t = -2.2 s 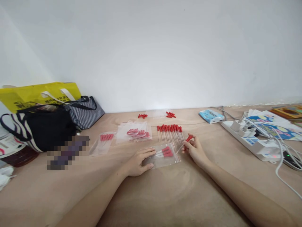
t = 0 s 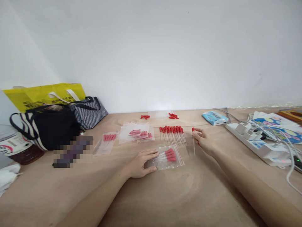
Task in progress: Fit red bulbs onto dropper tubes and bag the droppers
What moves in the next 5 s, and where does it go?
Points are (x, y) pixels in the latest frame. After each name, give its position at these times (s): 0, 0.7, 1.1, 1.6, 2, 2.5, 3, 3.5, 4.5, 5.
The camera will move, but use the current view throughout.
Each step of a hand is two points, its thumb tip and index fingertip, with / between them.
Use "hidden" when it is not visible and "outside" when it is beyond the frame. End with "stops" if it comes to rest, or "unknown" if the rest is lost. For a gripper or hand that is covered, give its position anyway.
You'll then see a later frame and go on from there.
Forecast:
clear zip bag: (166, 158) (167, 158) (167, 155) (166, 156) (166, 157) (164, 157) (166, 158) (164, 164) (130, 152) (108, 145)
dropper with red bulb: (194, 139) (190, 147) (188, 149) (181, 153) (174, 157) (167, 162) (168, 163) (167, 169) hidden hidden
left hand: (156, 169)/(160, 154) (156, 169)/(159, 154) (156, 168)/(160, 153) (156, 169)/(159, 153) (156, 168)/(160, 154) (157, 168)/(160, 154) (156, 169)/(161, 156) (168, 163)/(165, 152) unknown
right hand: (191, 131)/(191, 131) (191, 142)/(192, 139) (190, 144)/(193, 143) (183, 152)/(185, 151) (182, 153)/(181, 149) (175, 159)/(176, 159) (177, 158)/(181, 154) (177, 168)/(180, 164) (175, 160)/(177, 158) (176, 159)/(177, 158)

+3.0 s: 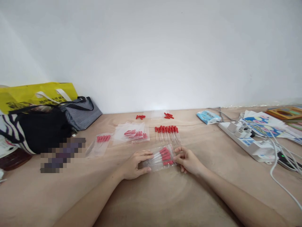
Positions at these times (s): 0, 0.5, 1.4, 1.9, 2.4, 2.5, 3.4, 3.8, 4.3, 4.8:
clear zip bag: (159, 159) (157, 165) (121, 155) (98, 148) stops
clear zip bag: hidden hidden hidden hidden (124, 126) (132, 143) (152, 160) (158, 161) (162, 161) (162, 160)
dropper with red bulb: (162, 164) (161, 170) hidden hidden hidden hidden hidden hidden hidden hidden
left hand: (151, 170)/(155, 157) (163, 163)/(159, 152) unknown
right hand: (171, 158)/(175, 154) (171, 168)/(174, 164) (169, 160)/(171, 158) (170, 159)/(171, 158) (170, 159)/(172, 157) (171, 156)/(172, 156) (170, 182)/(161, 166) (173, 182)/(164, 170) (177, 132)/(179, 134) (176, 129)/(179, 133)

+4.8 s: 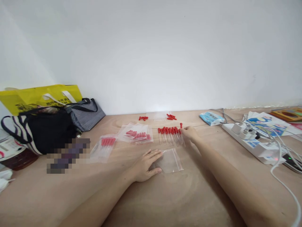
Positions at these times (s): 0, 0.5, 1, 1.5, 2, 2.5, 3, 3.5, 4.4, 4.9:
dropper with red bulb: (182, 132) (188, 144) (179, 151) (173, 158) (168, 160) (172, 159) (172, 158) stops
dropper with red bulb: hidden hidden hidden hidden (182, 135) (181, 134) (191, 133) (195, 142) (172, 162) (173, 160)
left hand: (161, 171)/(164, 154) (161, 170)/(163, 155) (161, 170)/(164, 155) (164, 170)/(167, 155) (161, 164)/(164, 156) (158, 167)/(162, 161) (157, 165)/(162, 159) (159, 169)/(162, 157) (158, 169)/(160, 155) (158, 170)/(162, 159)
right hand: (180, 130)/(182, 134) (186, 142)/(192, 133) (182, 147)/(182, 145) (177, 161)/(175, 154) (175, 159)/(174, 160) (182, 133)/(183, 134) (189, 128)/(190, 131) (196, 138)/(199, 136) (178, 151)/(182, 155) (174, 127)/(175, 127)

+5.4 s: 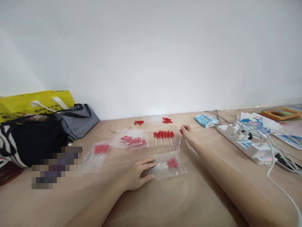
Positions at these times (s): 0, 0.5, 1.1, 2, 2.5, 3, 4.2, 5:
dropper with red bulb: (179, 141) (186, 148) (169, 160) hidden hidden hidden hidden hidden
dropper with red bulb: hidden hidden (174, 139) (183, 143) (188, 146) (170, 159) hidden hidden
dropper with red bulb: hidden hidden hidden hidden hidden (173, 139) hidden (184, 147)

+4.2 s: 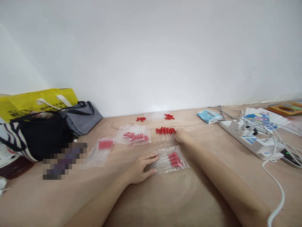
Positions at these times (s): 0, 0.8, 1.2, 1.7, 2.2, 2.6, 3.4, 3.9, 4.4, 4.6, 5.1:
clear zip bag: hidden (168, 160) (167, 159) (168, 161) (165, 163) (162, 171) (189, 134) (184, 134) stops
clear zip bag: hidden hidden hidden hidden hidden hidden (126, 132) (122, 125) (152, 166) (157, 166) (162, 163)
dropper with red bulb: hidden (186, 142) (175, 150) (167, 155) hidden hidden hidden hidden hidden hidden hidden
dropper with red bulb: hidden hidden hidden hidden hidden hidden hidden hidden (174, 135) (174, 135) (180, 138)

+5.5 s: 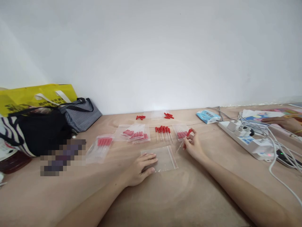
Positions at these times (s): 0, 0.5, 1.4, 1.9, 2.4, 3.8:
dropper with red bulb: (184, 139) (182, 141) (170, 154) (162, 160) (164, 163) (164, 158)
left hand: (154, 170)/(159, 160) (155, 168)/(159, 157) (154, 170)/(156, 154) (152, 171)/(155, 153) (150, 172)/(154, 160) (150, 163)/(155, 157)
right hand: (183, 137)/(189, 128) (180, 140)/(187, 132) (173, 156)/(174, 154) (169, 159)/(166, 158) (173, 143)/(174, 145) (190, 135)/(190, 137)

